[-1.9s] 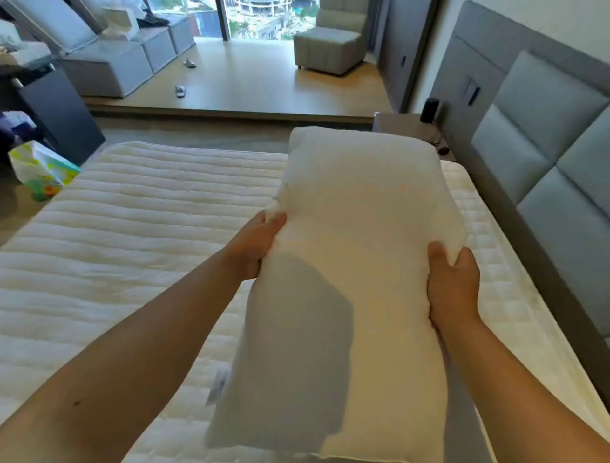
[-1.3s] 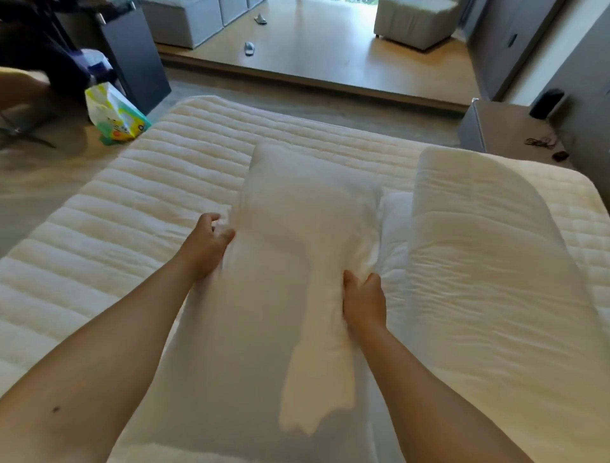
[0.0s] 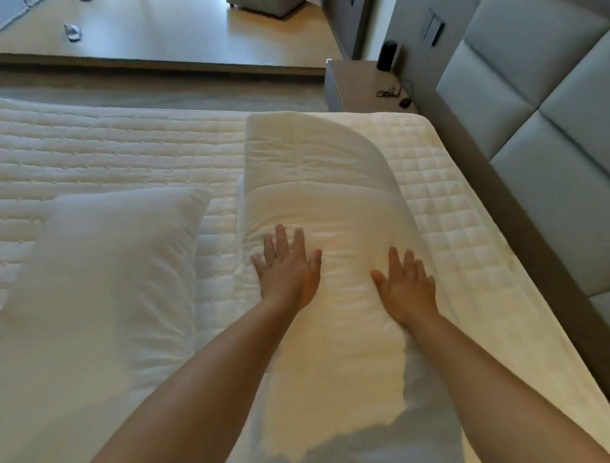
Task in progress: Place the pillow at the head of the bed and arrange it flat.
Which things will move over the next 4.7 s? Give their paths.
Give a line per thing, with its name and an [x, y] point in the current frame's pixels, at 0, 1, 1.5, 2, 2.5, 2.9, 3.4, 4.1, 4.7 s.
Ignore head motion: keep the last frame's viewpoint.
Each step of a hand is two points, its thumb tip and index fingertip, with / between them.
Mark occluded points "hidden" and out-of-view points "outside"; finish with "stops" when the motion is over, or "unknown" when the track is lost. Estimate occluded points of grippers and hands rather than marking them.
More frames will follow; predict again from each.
folded white duvet: [343, 286] [330, 274] [431, 275] [535, 277] [498, 279] [505, 288] [515, 287] [463, 281] [456, 282]
left hand: [314, 249]/[295, 226] [255, 262]/[247, 292] unknown
right hand: [378, 270]/[397, 249] [413, 259]/[413, 271] unknown

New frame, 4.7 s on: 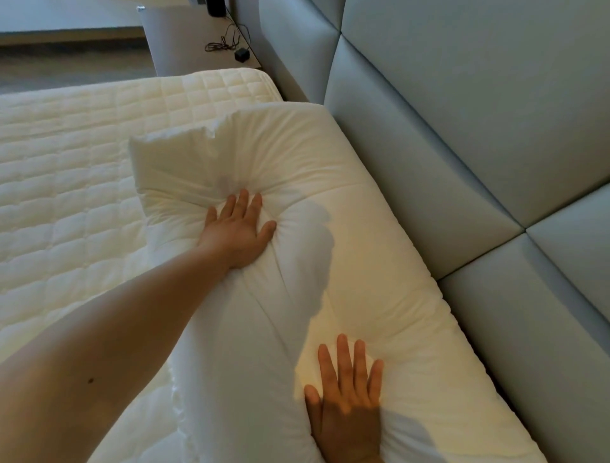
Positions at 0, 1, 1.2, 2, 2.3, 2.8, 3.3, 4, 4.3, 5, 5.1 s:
folded white duvet: [305, 286] [310, 332] [312, 368] outside stops
left hand: [271, 221]/[256, 192] [270, 295]/[259, 251] [265, 293]/[256, 249] [209, 344]/[208, 298] outside unknown
right hand: [314, 379]/[327, 343] [300, 374]/[315, 341] outside/[243, 404] outside/[241, 456] outside outside outside outside outside unknown

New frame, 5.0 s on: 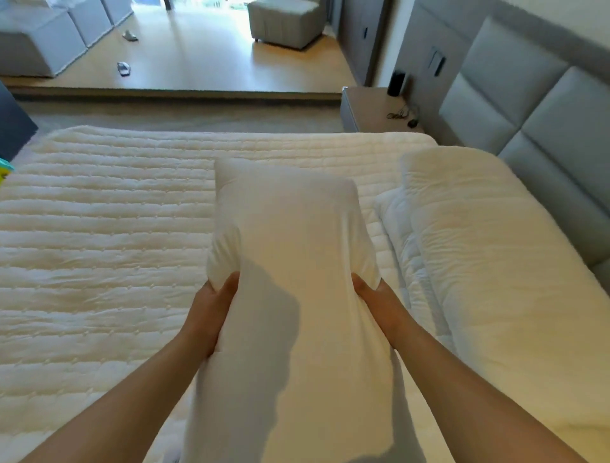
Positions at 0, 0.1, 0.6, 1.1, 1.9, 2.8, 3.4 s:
white pillow: [295, 310] [322, 293] [540, 251] [537, 252] [534, 244] [503, 252] [508, 252]
left hand: [244, 270]/[246, 280] [278, 254]/[280, 266] [546, 173]/[503, 191] [537, 229]/[496, 243] [510, 193]/[484, 175] [512, 212]/[508, 195] [524, 204]/[516, 189]
right hand: [348, 274]/[350, 269] [389, 259]/[392, 253] outside outside outside [502, 270]/[509, 256] [517, 266]/[522, 250]

